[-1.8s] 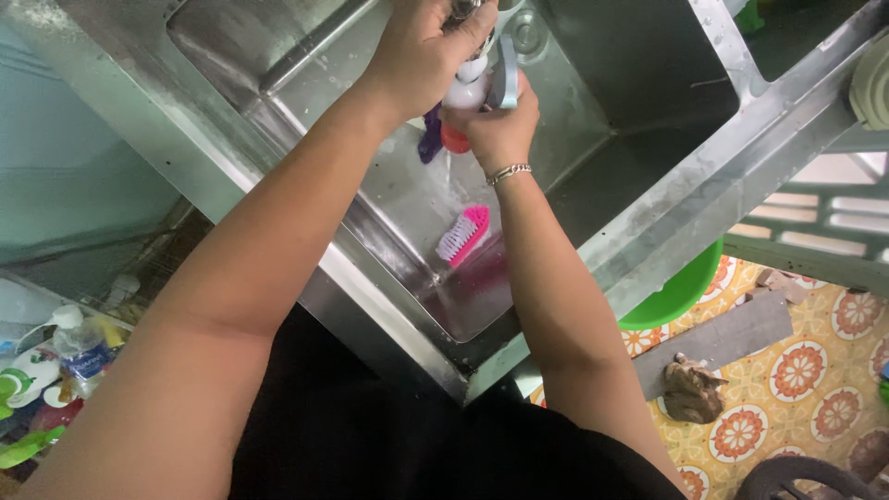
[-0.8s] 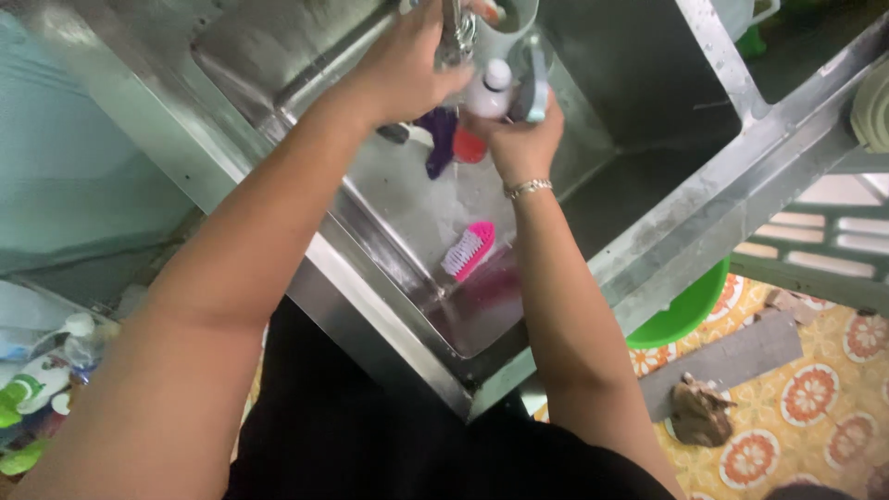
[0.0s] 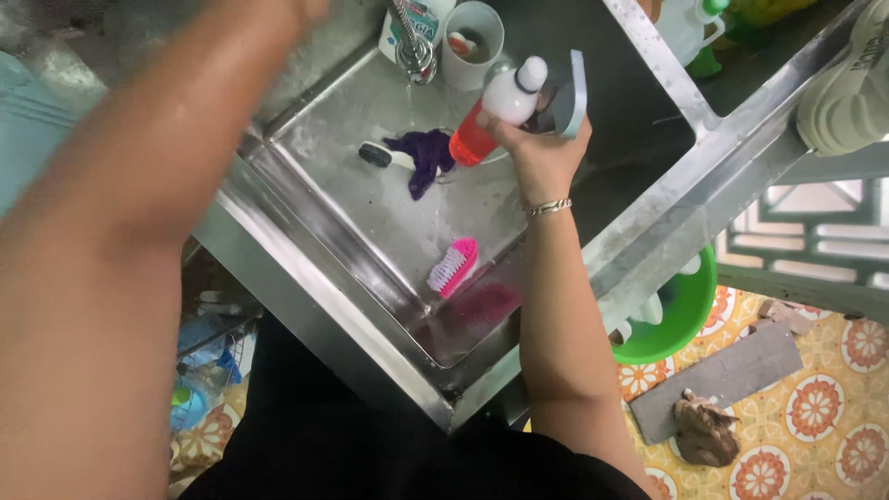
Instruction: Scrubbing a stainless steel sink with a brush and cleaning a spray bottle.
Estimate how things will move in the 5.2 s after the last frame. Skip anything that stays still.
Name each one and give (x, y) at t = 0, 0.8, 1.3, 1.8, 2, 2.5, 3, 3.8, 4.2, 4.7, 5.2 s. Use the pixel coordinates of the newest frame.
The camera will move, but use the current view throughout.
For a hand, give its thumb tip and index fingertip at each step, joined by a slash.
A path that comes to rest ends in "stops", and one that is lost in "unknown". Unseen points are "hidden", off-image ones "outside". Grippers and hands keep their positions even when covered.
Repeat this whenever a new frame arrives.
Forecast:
white bottle with red liquid: (496, 114) (416, 164) (409, 155) (413, 158) (419, 163) (426, 173) (420, 204) (428, 161) (437, 161) (470, 158) (450, 165)
grey spray trigger head with tube: (567, 97) (582, 122) (679, 133) (632, 118) (555, 111) (487, 122) (489, 149) (475, 103) (480, 109) (515, 93) (478, 79)
left hand: (351, 77)/(351, 4) (430, 194)/(406, 161) (410, 182)/(392, 152) (412, 184)/(396, 155) (421, 187)/(407, 157) (430, 205)/(415, 172) (416, 237)/(418, 197) (443, 193)/(423, 149) (453, 185)/(433, 149) unknown
right hand: (482, 119)/(520, 95) (538, 137)/(547, 118) (663, 135)/(655, 114) (601, 124)/(602, 98) (521, 119)/(528, 89) (466, 146)/(457, 119) (477, 183)/(467, 162) (467, 144)/(462, 129) (412, 160)/(465, 119) (447, 138)/(505, 98) (425, 135)/(476, 94)

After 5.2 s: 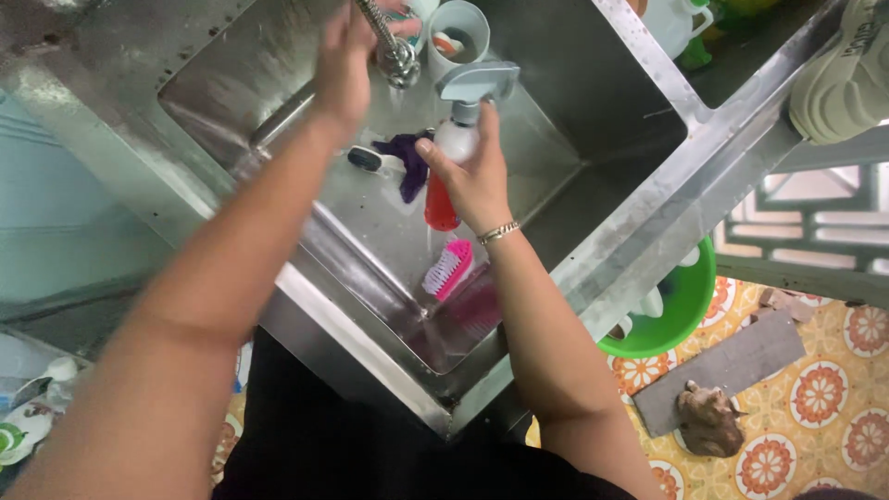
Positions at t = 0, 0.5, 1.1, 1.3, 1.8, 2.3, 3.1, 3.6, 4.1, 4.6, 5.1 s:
white bottle with red liquid: (449, 174) (433, 176) (428, 169) (425, 175) (435, 177) (440, 174) (484, 224) (461, 318) (422, 327) (422, 326) (417, 338)
grey spray trigger head with tube: (475, 85) (453, 86) (462, 78) (460, 80) (482, 81) (493, 83) (547, 166) (541, 294) (477, 315) (488, 319) (787, 363)
flexible chrome faucet: (399, 61) (435, 74) (432, 79) (431, 79) (445, 83) (426, 74) (423, 67) stops
left hand: (356, 3)/(396, 9) (411, 76)/(423, 31) (401, 62)/(428, 40) (398, 62)/(424, 39) (420, 68)/(446, 47) (411, 63)/(432, 44) (477, 265)/(482, 194) (467, 365)/(463, 289) (436, 376)/(436, 297) (418, 372)/(434, 302) (422, 385)/(422, 326)
right hand: (423, 144)/(473, 99) (412, 137)/(457, 108) (404, 132)/(459, 104) (402, 132)/(456, 105) (442, 117)/(458, 102) (465, 100)/(461, 102) (537, 182)/(530, 176) (520, 319)/(522, 286) (457, 342)/(455, 314) (464, 349)/(462, 310) (698, 357)/(687, 316)

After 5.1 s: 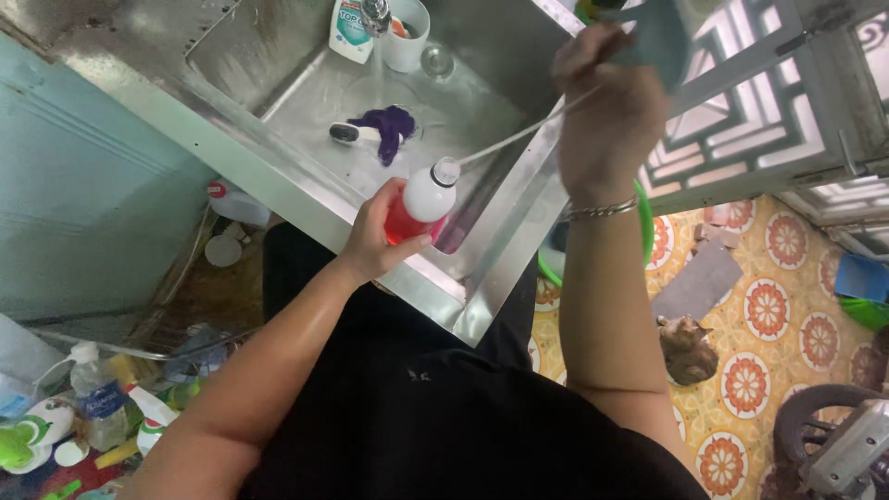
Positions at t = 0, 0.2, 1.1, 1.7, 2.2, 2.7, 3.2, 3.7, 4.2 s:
white bottle with red liquid: (420, 204) (401, 200) (312, 201) (311, 206) (325, 225) (324, 218) (323, 206) (330, 221) (328, 214)
grey spray trigger head with tube: (656, 42) (742, 21) (476, 92) (486, 74) outside outside outside outside outside
left hand: (431, 241)/(422, 196) (417, 232)/(405, 188) (340, 217)/(301, 177) (345, 224)/(308, 182) (352, 241)/(320, 191) (339, 239)/(314, 192) (358, 234)/(313, 173) (336, 231)/(321, 197) (332, 221)/(322, 193)
right hand: (609, 69)/(595, 45) (689, 20)/(676, 5) (458, 85)/(458, 92) (466, 61)/(460, 82) outside outside outside outside outside

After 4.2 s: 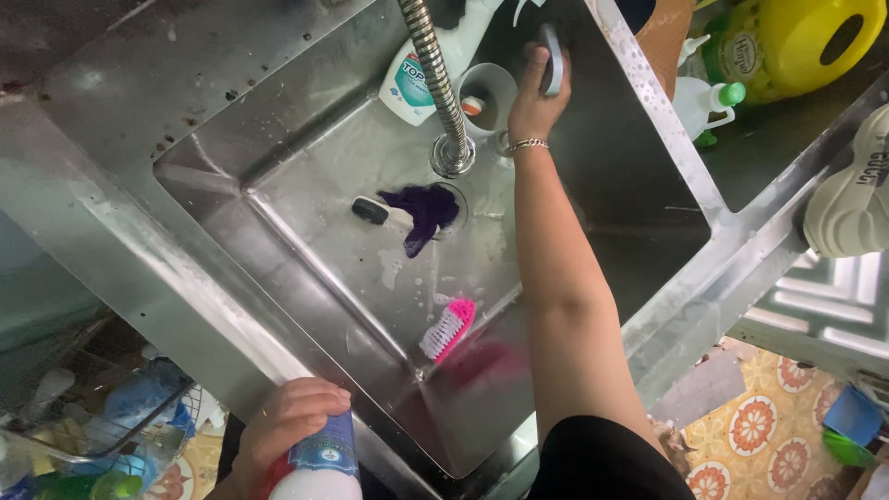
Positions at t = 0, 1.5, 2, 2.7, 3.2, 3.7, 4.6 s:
white bottle with red liquid: (320, 458) (328, 419) (332, 409) (324, 405) (326, 411) (335, 412) (341, 409)
grey spray trigger head with tube: (550, 60) (679, 386) (607, 380) outside outside outside (333, 488)
left hand: (323, 465)/(317, 420) (355, 439)/(317, 396) (356, 434)/(317, 389) (358, 428)/(318, 384) (360, 436)/(324, 390) (357, 437)/(317, 388) (361, 437)/(322, 380)
right hand: (537, 52)/(531, 50) (722, 408)/(645, 354) (629, 396)/(563, 353) outside outside outside outside/(280, 407)

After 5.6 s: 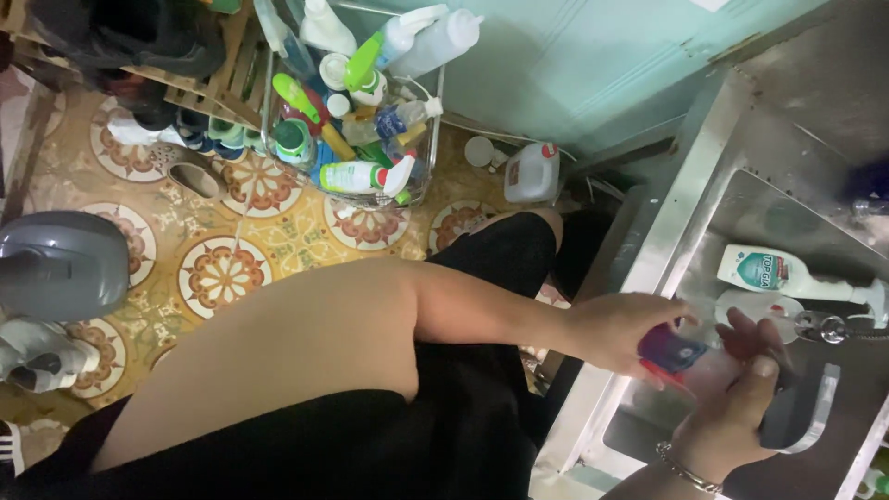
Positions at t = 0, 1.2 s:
white bottle with red liquid: (685, 361) (683, 390)
grey spray trigger head with tube: (799, 408) (808, 448)
left hand: (663, 389)/(707, 325) (641, 410)/(702, 377)
right hand: (763, 361)/(760, 327) (781, 405)/(787, 359)

